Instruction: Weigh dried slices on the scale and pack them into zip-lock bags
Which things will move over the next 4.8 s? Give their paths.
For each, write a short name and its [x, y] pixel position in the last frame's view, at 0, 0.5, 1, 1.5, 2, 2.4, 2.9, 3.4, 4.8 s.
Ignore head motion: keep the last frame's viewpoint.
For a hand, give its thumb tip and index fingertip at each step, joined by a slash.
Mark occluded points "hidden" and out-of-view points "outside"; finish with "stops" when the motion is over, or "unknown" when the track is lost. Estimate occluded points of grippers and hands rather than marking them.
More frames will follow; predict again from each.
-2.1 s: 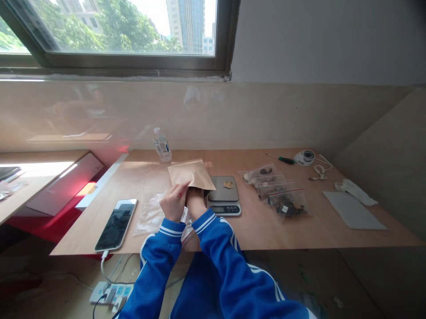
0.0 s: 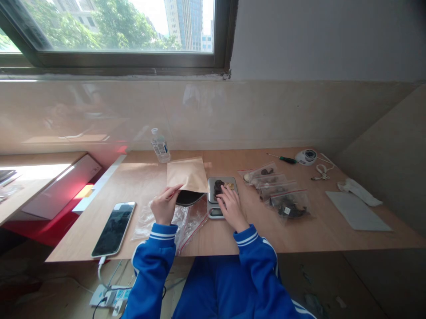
right hand: [219, 199]/[216, 198] [213, 194]/[213, 187] [218, 191]/[220, 180] [185, 205]/[180, 197] [181, 196]/[172, 193] [192, 216]/[184, 210] [236, 195]/[226, 189] [238, 192]/[235, 185] [178, 195]/[169, 191]

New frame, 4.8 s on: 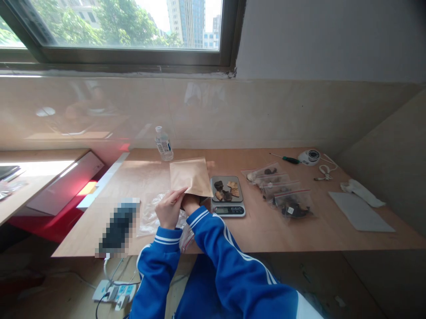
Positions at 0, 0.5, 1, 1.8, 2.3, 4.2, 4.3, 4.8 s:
right hand: [181, 193]/[173, 188] [189, 199]/[185, 193] [206, 210]/[207, 208] [227, 203]/[220, 202] [194, 225]/[186, 219] [189, 204]/[186, 194] [191, 204]/[188, 194] [197, 205]/[192, 196]

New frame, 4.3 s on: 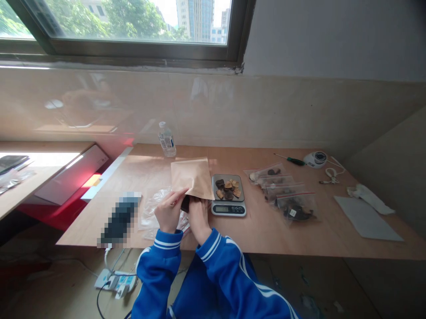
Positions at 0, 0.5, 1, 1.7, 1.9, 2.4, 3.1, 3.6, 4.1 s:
right hand: [191, 201]/[188, 191] [197, 202]/[192, 193] [196, 207]/[194, 198] [227, 174]/[229, 170] [224, 176]/[225, 174] [190, 211]/[179, 204] [185, 195]/[178, 188] [190, 196]/[185, 196] [190, 198]/[186, 194]

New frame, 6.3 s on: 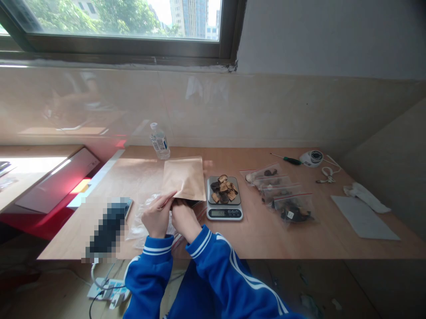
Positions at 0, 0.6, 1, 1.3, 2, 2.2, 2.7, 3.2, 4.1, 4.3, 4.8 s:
brown kraft paper pouch: [184, 181] [177, 172] stops
clear zip-lock bag: hidden [184, 221] [179, 216] [180, 220] [190, 217] [191, 217] [195, 215] [201, 213] [201, 226] stops
bunch of dried slices: [224, 190] [224, 190] [224, 190] [224, 190] [224, 190] [223, 191] [225, 190] [205, 205] [200, 222] stops
left hand: [171, 196]/[173, 190] [183, 232]/[182, 223] [180, 228]/[181, 225] [189, 236]/[191, 228] [181, 219]/[182, 228] [185, 215]/[187, 219] [191, 215]/[192, 220] [194, 215]/[195, 221] [188, 226]/[190, 221] [191, 227]/[195, 230] [193, 224]/[196, 226]

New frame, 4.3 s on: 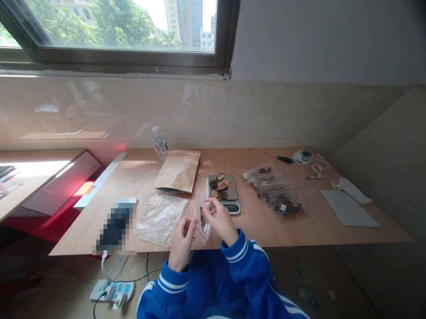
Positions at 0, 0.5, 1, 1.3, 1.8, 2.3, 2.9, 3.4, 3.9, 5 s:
left hand: [194, 218]/[197, 222] [196, 216]/[198, 219] [198, 213]/[201, 205] [194, 213]/[193, 202] [194, 214]/[195, 203] [193, 212]/[194, 201] [193, 214]/[195, 212] [190, 216]/[194, 211] [191, 216]/[196, 214] [187, 212]/[192, 214]
right hand: [206, 208]/[204, 201] [215, 199]/[212, 193] [212, 198]/[210, 196] [210, 200]/[207, 197] [213, 189]/[212, 184] [219, 185]/[215, 185] [204, 202]/[202, 197] [217, 183]/[216, 175] [225, 176]/[222, 173] [212, 209]/[205, 206]

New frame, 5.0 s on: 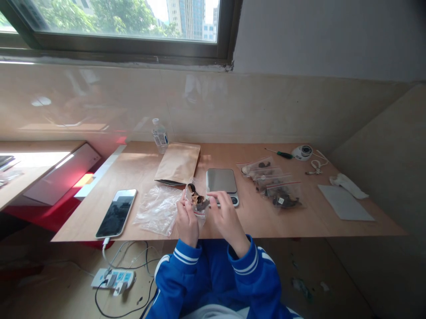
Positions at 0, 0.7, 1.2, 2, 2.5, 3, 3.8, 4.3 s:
clear zip-lock bag: [197, 204] [209, 203] [214, 206] [212, 213] [214, 214] [206, 219] [210, 215] [214, 214]
bunch of dried slices: [198, 201] [211, 206] [214, 211] [210, 215] [212, 216] [202, 219] [209, 217] [214, 216]
left hand: [187, 202]/[191, 205] [179, 198]/[190, 195] [196, 193]/[194, 188] [193, 207]/[189, 205] [193, 210]/[191, 206] [197, 214]/[195, 211] [198, 213]/[196, 210] [199, 211]/[198, 208]
right hand: [211, 199]/[204, 197] [219, 205]/[220, 211] [234, 195]/[231, 192] [235, 206]/[234, 205] [240, 203]/[238, 205] [200, 215]/[200, 212] [216, 205]/[213, 209] [225, 204]/[222, 208]

